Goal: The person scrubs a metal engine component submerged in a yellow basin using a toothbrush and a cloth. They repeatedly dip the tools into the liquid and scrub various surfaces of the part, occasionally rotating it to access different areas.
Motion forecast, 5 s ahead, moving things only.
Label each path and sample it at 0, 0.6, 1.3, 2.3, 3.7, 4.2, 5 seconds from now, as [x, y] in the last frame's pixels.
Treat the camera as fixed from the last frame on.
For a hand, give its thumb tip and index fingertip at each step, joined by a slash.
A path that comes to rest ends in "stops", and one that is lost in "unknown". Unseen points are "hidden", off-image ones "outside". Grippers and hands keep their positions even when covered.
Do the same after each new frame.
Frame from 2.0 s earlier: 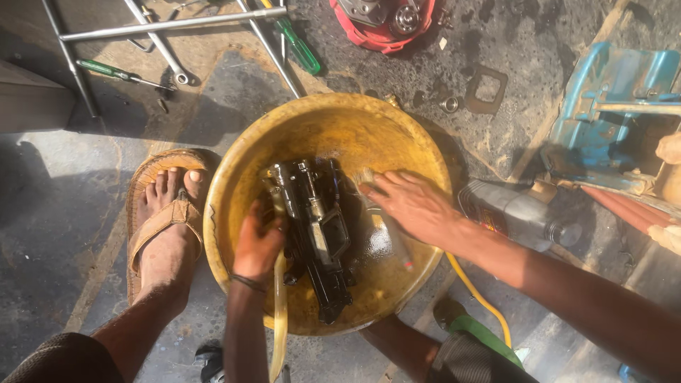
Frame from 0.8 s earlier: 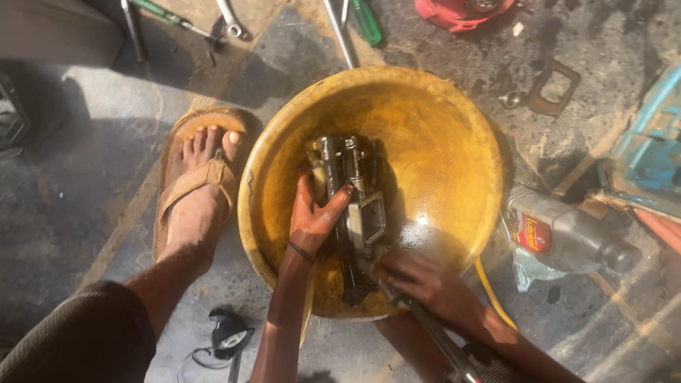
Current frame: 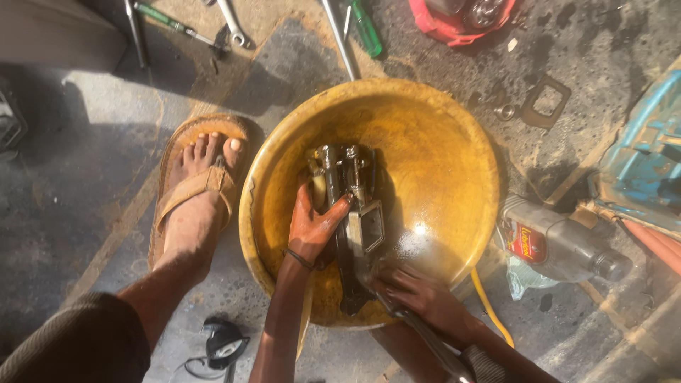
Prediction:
paintbrush with grey handle: [415, 322] [414, 268] [424, 237] [406, 212] [424, 172] [408, 193] [424, 263]
left hand: [347, 198]/[318, 177] [348, 201]/[325, 179] [337, 194]/[328, 182] [333, 181]/[313, 181] stops
right hand: [398, 299]/[387, 281] [388, 245]/[378, 225] [397, 211]/[376, 190] [394, 202]/[368, 179] [386, 154]/[388, 132] [391, 174]/[389, 155] [391, 269]/[386, 248]

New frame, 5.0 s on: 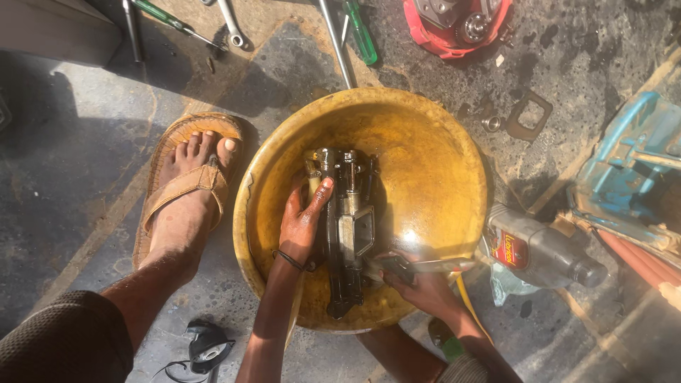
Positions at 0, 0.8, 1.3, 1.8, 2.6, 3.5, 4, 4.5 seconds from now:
paintbrush with grey handle: [417, 267] [412, 208] [449, 230] [425, 299] [422, 313] [366, 349] [440, 337] [474, 315]
black metal engine component: [347, 229] [343, 234] [343, 231] [343, 234] [345, 224] [349, 226] [345, 222] [307, 197]
left hand: [327, 185]/[308, 182] [323, 190]/[313, 184] [321, 189]/[315, 182] [323, 188]/[313, 183] [323, 185]/[312, 182] [330, 185]/[307, 179] [327, 194]/[301, 187] [314, 172]/[311, 161]
right hand: [384, 273]/[379, 253] [384, 204]/[366, 191] [412, 221]/[406, 205] [392, 287]/[384, 274] [394, 326]/[380, 290] [342, 338]/[316, 317] [386, 327]/[370, 306] [484, 317]/[487, 301]

